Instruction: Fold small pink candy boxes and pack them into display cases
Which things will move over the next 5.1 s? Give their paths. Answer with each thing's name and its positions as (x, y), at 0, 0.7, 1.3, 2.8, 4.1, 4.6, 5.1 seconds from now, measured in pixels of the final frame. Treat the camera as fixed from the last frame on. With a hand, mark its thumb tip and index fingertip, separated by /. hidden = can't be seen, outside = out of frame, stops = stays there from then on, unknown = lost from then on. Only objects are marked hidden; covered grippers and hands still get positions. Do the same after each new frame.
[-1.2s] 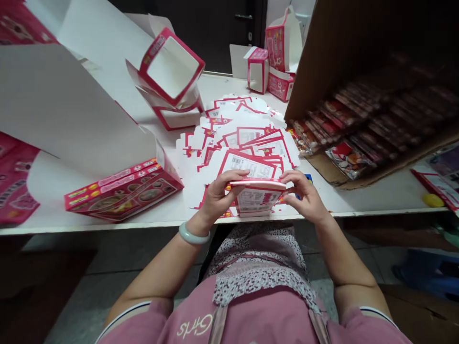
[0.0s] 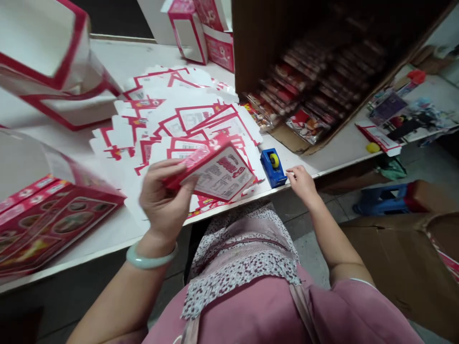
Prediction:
pink candy box: (215, 172) (221, 173) (214, 168) (213, 191) (222, 172) (216, 167) outside
left hand: (186, 175)/(174, 165) (213, 181)/(207, 170) (185, 167)/(184, 151) (195, 200)/(190, 195) (213, 182)/(206, 156) (170, 174)/(161, 158) outside
right hand: (290, 172)/(288, 172) (279, 185)/(279, 190) (239, 164)/(250, 132) (227, 188)/(221, 183) (252, 184)/(246, 181) (245, 173)/(246, 156) (149, 188)/(109, 175)

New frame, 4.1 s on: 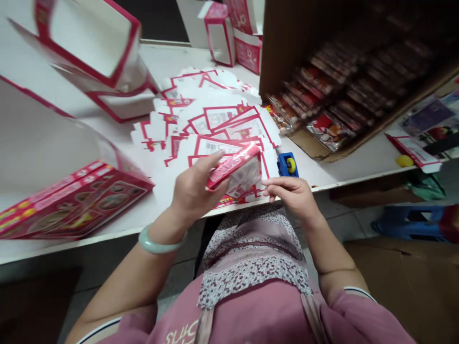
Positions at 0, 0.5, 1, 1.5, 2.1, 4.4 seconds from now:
pink candy box: (237, 172) (230, 166) (3, 129) (82, 170) (69, 170) (69, 170)
pink candy box: (219, 158) (219, 158) (219, 158) (219, 158) (220, 188) (185, 124)
clear candy packet: (329, 131) (329, 131) (329, 131) (329, 131) (329, 131) (307, 119)
left hand: (228, 181)/(224, 156) (189, 170)/(183, 155) outside (72, 160)/(77, 165) (210, 179)/(217, 163) (195, 164)/(181, 120)
right hand: (265, 187)/(259, 183) (258, 174)/(261, 157) (170, 181)/(138, 167) (244, 178)/(238, 173) (241, 173)/(246, 169) (319, 122)/(316, 112)

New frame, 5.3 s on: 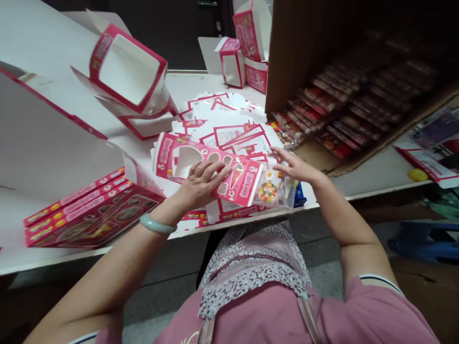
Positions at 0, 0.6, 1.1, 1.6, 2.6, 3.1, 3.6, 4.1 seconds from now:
pink candy box: (208, 172) (233, 180) (243, 185) (235, 194) (249, 189) (248, 190) (237, 183) (242, 198)
clear candy packet: (275, 187) (237, 182) hidden hidden hidden hidden hidden hidden
left hand: (222, 186)/(231, 170) (231, 200)/(230, 180) (230, 193)/(219, 177) (227, 188)/(223, 183) (238, 190)/(234, 182) (239, 192)/(237, 181) (212, 181)/(212, 170) (231, 192)/(222, 172)
right hand: (276, 168)/(271, 152) (264, 178)/(268, 155) (265, 173)/(258, 171) (261, 181)/(260, 178) (302, 196)/(301, 198) (284, 205)/(280, 204) (268, 184)/(278, 159) (256, 163)/(261, 172)

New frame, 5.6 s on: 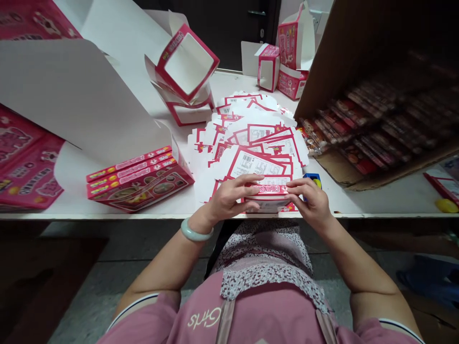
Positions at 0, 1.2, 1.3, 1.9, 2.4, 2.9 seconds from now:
pink candy box: (269, 196) (274, 183) (277, 183) (263, 186) (58, 104) (147, 149)
left hand: (257, 198)/(261, 192) (266, 185)/(261, 173) (267, 188)/(264, 172) (234, 196)/(244, 168) (41, 118)/(36, 106) (157, 141)/(155, 144)
right hand: (286, 196)/(285, 192) (317, 209)/(316, 213) (311, 205)/(306, 206) (290, 192)/(288, 184) (241, 191)/(231, 181) (283, 191)/(282, 182)

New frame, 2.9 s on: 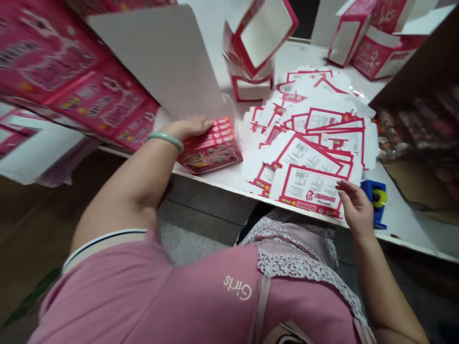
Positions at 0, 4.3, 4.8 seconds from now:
right hand: (337, 195)/(338, 184) (419, 134)/(415, 122) unknown

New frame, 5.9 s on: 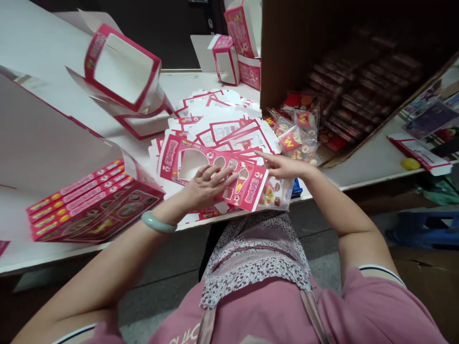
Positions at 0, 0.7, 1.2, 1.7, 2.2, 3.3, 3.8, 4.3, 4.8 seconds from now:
pink candy box: (214, 174) (239, 169) (238, 182) (228, 196) (220, 180) (240, 177) (239, 179) (218, 176) (223, 191)
clear candy packet: (276, 191) (238, 167) hidden hidden hidden hidden hidden hidden hidden
left hand: (215, 186)/(226, 170) (233, 191)/(227, 165) (217, 184)/(211, 168) (215, 189)/(218, 187) (208, 179)/(198, 168) (231, 182)/(226, 171) (230, 181)/(242, 168) (187, 186)/(175, 179) (215, 185)/(205, 169)
right hand: (265, 172)/(252, 152) (267, 172)/(270, 148) (264, 171)/(264, 158) (254, 183)/(249, 178) (290, 174)/(289, 167) (295, 195)/(296, 199) (242, 171)/(246, 146) (277, 161)/(276, 153) (243, 148)/(239, 145)

